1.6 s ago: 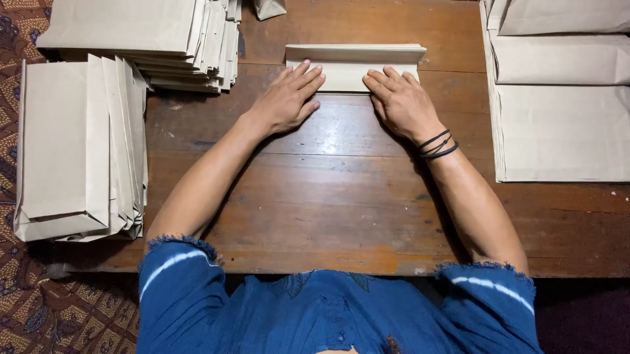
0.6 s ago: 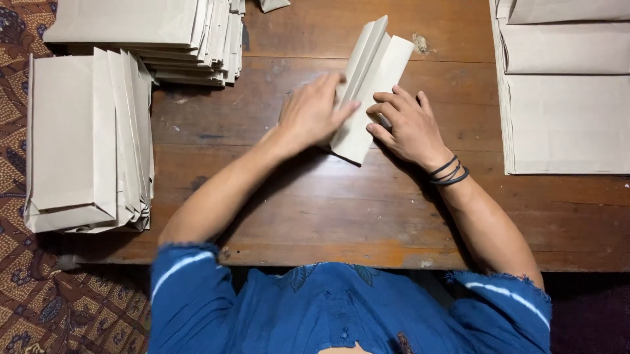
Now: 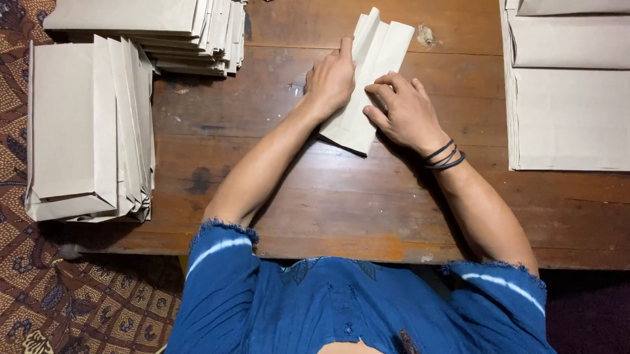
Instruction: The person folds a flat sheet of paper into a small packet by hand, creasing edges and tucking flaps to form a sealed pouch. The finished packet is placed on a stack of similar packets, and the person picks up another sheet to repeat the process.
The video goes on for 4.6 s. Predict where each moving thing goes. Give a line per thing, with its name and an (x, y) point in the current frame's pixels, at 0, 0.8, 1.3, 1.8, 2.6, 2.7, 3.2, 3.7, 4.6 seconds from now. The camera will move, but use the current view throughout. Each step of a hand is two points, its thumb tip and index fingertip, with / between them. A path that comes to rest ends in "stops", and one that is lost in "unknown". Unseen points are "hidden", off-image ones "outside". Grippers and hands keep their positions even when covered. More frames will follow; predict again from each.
folded beige paper packet: (365, 83) (365, 86) (369, 87) (371, 77) (371, 65) (372, 64) (367, 69) (381, 75) (403, 104)
left hand: (351, 65)/(349, 47) (362, 78)/(357, 50) (369, 58)/(363, 52) (374, 55)/(376, 21) (376, 49)/(392, 32) (384, 76)/(393, 55) (359, 146)/(360, 100) (346, 144)/(348, 122) (334, 131)/(345, 119)
right hand: (367, 109)/(368, 88) (366, 70)/(370, 59) (381, 71)/(379, 52) (379, 49)/(382, 28) (371, 145)/(364, 112) (370, 144)/(365, 110) (367, 149)/(355, 127) (348, 150)/(353, 128) (369, 126)/(365, 121)

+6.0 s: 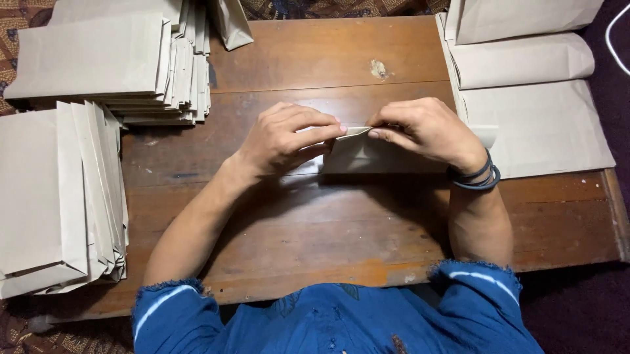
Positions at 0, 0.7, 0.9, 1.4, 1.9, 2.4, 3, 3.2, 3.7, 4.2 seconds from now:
folded beige paper packet: (406, 150) (405, 163) (405, 165) (392, 166) (391, 168) (390, 171) (401, 177) (400, 179) (385, 172) (378, 159)
left hand: (329, 140)/(342, 131) (342, 152)/(346, 132) (345, 150)/(347, 114) (338, 154)/(346, 123) (335, 134)/(340, 118) (337, 148)/(343, 144) (332, 162)/(339, 165) (332, 176)/(338, 168) (346, 143)/(333, 130) (339, 131)/(342, 122)
right hand: (372, 134)/(375, 132) (373, 140)/(358, 131) (374, 137)/(362, 124) (372, 140)/(359, 150) (374, 135)/(359, 149) (375, 140)/(356, 152) (376, 154)/(351, 165) (375, 160)/(350, 165) (366, 148)/(355, 141) (357, 129)/(353, 124)

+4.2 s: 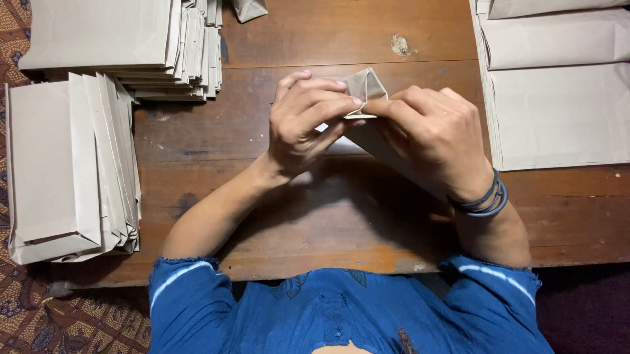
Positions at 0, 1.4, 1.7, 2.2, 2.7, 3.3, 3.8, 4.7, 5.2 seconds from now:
folded beige paper packet: (394, 146) (383, 159) (381, 161) (375, 168) (376, 164) (372, 165) (378, 160) (374, 156) (371, 162)
left hand: (354, 113)/(357, 104) (348, 139)/(362, 119) (362, 143)/(353, 113) (344, 125)/(349, 114) (351, 126)/(348, 97) (345, 127)/(351, 100) (360, 158)/(359, 91) (346, 122)/(358, 112) (345, 108)/(350, 106)
right hand: (373, 112)/(369, 106) (370, 122)/(371, 113) (373, 123)/(374, 118) (363, 137)/(361, 138) (362, 133)/(362, 125) (372, 137)/(367, 135) (373, 123)/(373, 118) (375, 123)/(381, 112) (364, 119)/(367, 119)

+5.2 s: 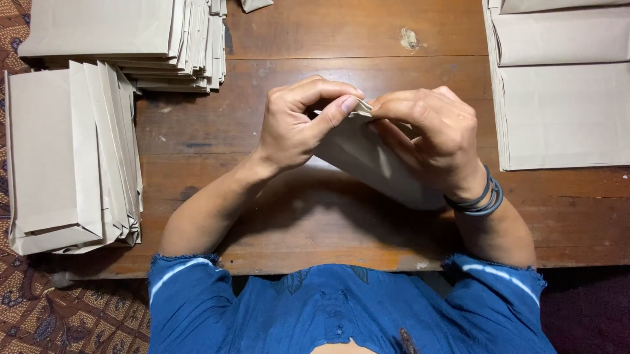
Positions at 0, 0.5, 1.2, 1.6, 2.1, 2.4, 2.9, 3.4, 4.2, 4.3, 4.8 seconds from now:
folded beige paper packet: (379, 157) (377, 155) (377, 157) (385, 157) (387, 155) (389, 158) (393, 156) (392, 155) (396, 139) (398, 126) (394, 106)
left hand: (353, 101)/(359, 100) (357, 112)/(358, 103) (364, 116)/(358, 104) (372, 139)/(366, 102) (369, 129)/(367, 102) (369, 132)/(370, 106) (370, 129)/(367, 96) (364, 129)/(355, 89) (350, 98)/(342, 73) (325, 65)/(326, 41) (310, 134)/(329, 111)
right hand: (372, 113)/(375, 113) (368, 119)/(368, 117) (367, 128)/(372, 122) (375, 122)/(384, 119) (375, 118)/(389, 114) (375, 121)/(389, 118) (377, 121)/(403, 109) (379, 119)/(397, 110) (383, 91)/(387, 82) (372, 82)/(374, 78) (346, 76)/(348, 68)

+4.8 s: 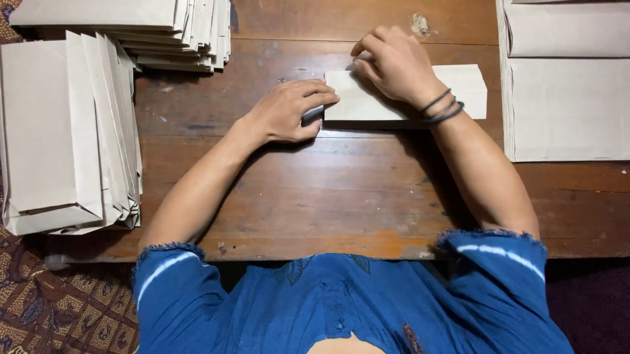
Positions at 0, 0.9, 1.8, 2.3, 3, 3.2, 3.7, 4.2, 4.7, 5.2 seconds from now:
folded beige paper packet: (405, 95) (417, 92) (427, 120) (409, 125) (402, 133) (398, 132) (409, 125) stops
left hand: (317, 121)/(337, 99) (340, 102)/(348, 78) (360, 104)/(368, 119) (364, 123)/(360, 76) (355, 143)/(362, 117) (359, 138)/(367, 117) (353, 130)/(366, 100) (359, 131)/(372, 109) (361, 120)/(366, 109) (361, 118)/(367, 86)
right hand: (356, 63)/(358, 54) (392, 101)/(389, 93) (401, 121)/(388, 114) (394, 127)/(376, 121) (388, 135)/(364, 137) (391, 132)/(366, 136) (382, 129)/(368, 128) (383, 125)/(367, 129) (382, 119)/(368, 124) (383, 119)/(374, 120)

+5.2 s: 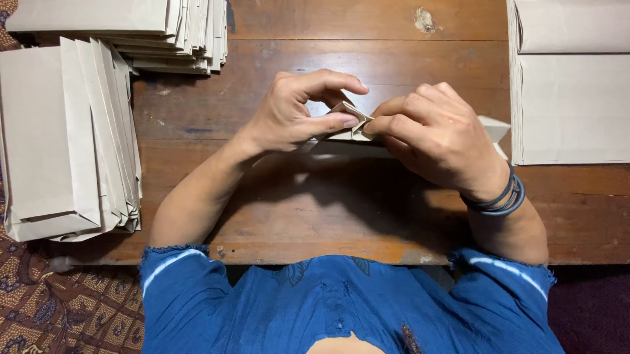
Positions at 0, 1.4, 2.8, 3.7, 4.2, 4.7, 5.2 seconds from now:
folded beige paper packet: (406, 136) (401, 138) (397, 139) (382, 105) (372, 97) (368, 94) (364, 96)
left hand: (356, 124)/(362, 91) (367, 114)/(349, 92) (362, 119)/(356, 113) (326, 54)/(325, 43) (345, 93)/(346, 59) (352, 119)/(340, 68) (351, 119)/(339, 68)
right hand: (379, 124)/(369, 126) (375, 115)/(385, 109) (376, 119)/(390, 107) (413, 94)/(431, 86) (393, 81)/(395, 78) (355, 96)/(357, 72) (352, 113)/(365, 69)

